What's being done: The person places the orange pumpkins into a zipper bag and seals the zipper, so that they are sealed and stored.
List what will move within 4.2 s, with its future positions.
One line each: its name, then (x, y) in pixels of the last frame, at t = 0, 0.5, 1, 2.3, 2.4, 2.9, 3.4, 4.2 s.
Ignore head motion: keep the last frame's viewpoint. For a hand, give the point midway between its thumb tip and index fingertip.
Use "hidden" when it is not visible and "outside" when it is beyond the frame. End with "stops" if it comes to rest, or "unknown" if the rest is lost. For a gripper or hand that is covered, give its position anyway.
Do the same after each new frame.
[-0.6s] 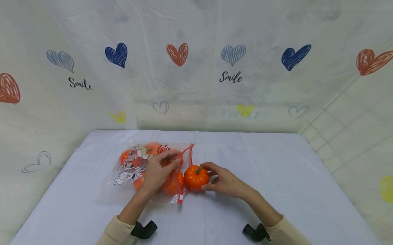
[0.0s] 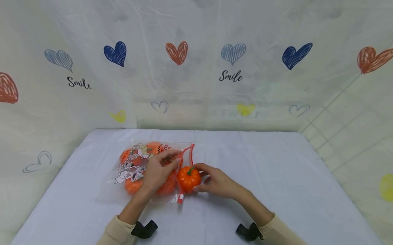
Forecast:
small orange pumpkin: (189, 179) (184, 180) (181, 181) (176, 177) (176, 177) (175, 178) (171, 178) (171, 178)
right hand: (197, 179) (192, 180) (190, 180) stops

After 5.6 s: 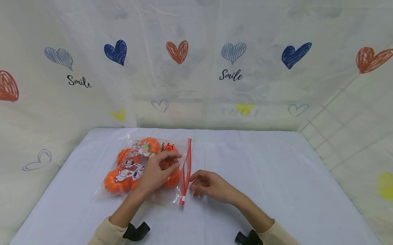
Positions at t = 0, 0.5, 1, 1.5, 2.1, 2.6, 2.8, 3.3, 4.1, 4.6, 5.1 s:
small orange pumpkin: (171, 177) (171, 177) (171, 177) (173, 168) (173, 165) stops
left hand: (185, 161) (185, 172) (186, 183) (188, 182) (187, 181) (185, 178) (184, 177) stops
right hand: (196, 187) (190, 196) (187, 196) (189, 181) (188, 176) (188, 175) (187, 175) (185, 175) (187, 172) (189, 169) (191, 167)

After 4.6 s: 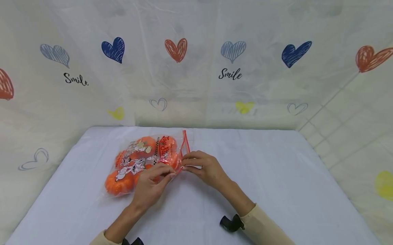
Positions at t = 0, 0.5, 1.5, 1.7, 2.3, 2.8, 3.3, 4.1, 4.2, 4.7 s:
right hand: (188, 169) (190, 167) (189, 168) (188, 169) (189, 168) (190, 165) (191, 163) (195, 157) stops

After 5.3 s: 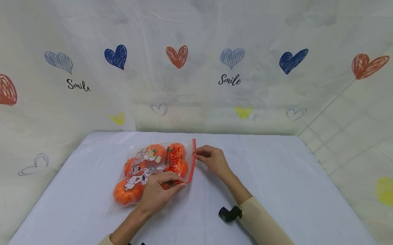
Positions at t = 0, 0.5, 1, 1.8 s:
right hand: (199, 156) (200, 153) (201, 150) (202, 146)

